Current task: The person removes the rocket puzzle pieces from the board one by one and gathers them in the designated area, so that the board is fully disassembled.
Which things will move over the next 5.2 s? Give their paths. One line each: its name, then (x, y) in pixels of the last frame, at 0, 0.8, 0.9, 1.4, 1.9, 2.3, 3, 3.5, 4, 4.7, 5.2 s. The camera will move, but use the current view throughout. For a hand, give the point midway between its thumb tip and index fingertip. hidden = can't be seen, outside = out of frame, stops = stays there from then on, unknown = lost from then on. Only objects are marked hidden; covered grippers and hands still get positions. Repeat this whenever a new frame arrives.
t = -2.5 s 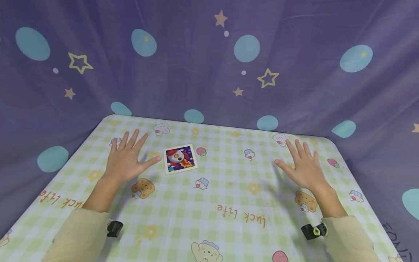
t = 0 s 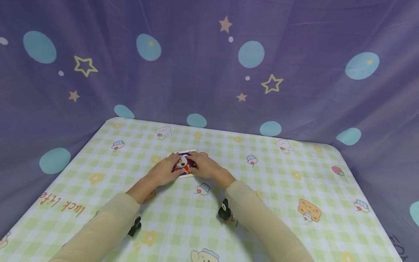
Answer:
wooden rocket puzzle board: (185, 164) (199, 178) (201, 180) (206, 191) (212, 201) (214, 205) stops
left hand: (177, 162) (191, 176) (193, 178) (199, 190) (204, 200) (206, 204) (206, 207) (207, 207) (206, 206) (211, 212) unknown
right hand: (182, 162) (199, 176) (201, 178) (208, 191) (215, 200) (219, 204) (220, 208) (221, 208) (221, 208) (221, 201) (220, 197)

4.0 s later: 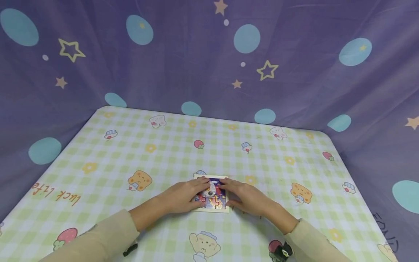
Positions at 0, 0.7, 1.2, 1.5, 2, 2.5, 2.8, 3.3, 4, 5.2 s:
dark blue corner puzzle piece: hidden (221, 183) (221, 183) (221, 183) (221, 183) (221, 182) (221, 181) (219, 181) (225, 180) (260, 178)
right hand: (217, 195) (217, 189) (216, 184) (215, 184) (215, 184) (215, 183) (215, 181) (214, 179) (221, 178) (257, 173)

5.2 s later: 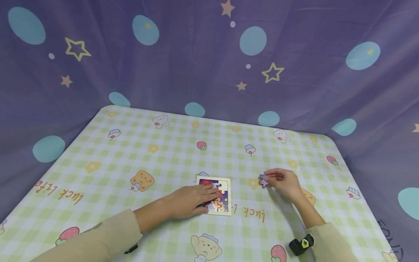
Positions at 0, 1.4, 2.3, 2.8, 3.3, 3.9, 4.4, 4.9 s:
right hand: (260, 176) (264, 175) (237, 175) (222, 179) (214, 184) (212, 183) stops

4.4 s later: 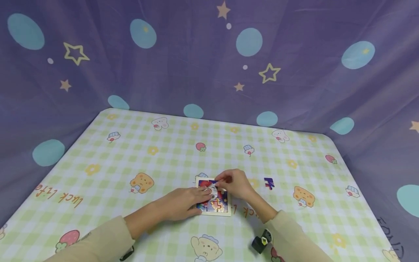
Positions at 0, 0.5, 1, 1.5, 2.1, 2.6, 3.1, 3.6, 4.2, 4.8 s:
red, white and blue edge puzzle piece: (214, 184) (213, 184) (214, 183) (225, 183) (247, 181) (252, 181) stops
right hand: (211, 183) (210, 182) (212, 181) (224, 181) (245, 179) (249, 178) (249, 178) (248, 177) (231, 178) (211, 182)

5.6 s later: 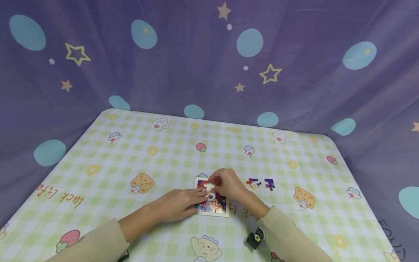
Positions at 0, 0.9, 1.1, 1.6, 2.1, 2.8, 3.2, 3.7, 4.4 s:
red and blue corner puzzle piece: (202, 184) (202, 184) (202, 184) (203, 183) (203, 183) (204, 182) (212, 180) (230, 178) (236, 180)
right hand: (205, 186) (199, 185) (200, 184) (198, 183) (197, 182) (198, 181) (207, 178) (225, 176) (231, 178)

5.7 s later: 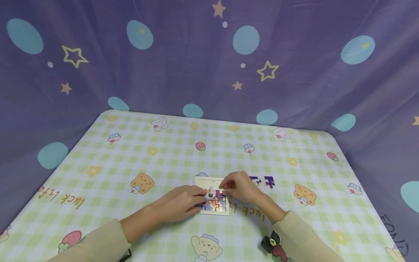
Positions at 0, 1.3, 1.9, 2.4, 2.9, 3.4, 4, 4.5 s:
red and blue edge puzzle piece: (221, 194) (221, 194) (221, 194) (221, 196) (223, 192) (232, 182) (246, 185) (260, 189)
right hand: (217, 190) (215, 194) (214, 198) (214, 199) (216, 195) (224, 188) (239, 186) (256, 188)

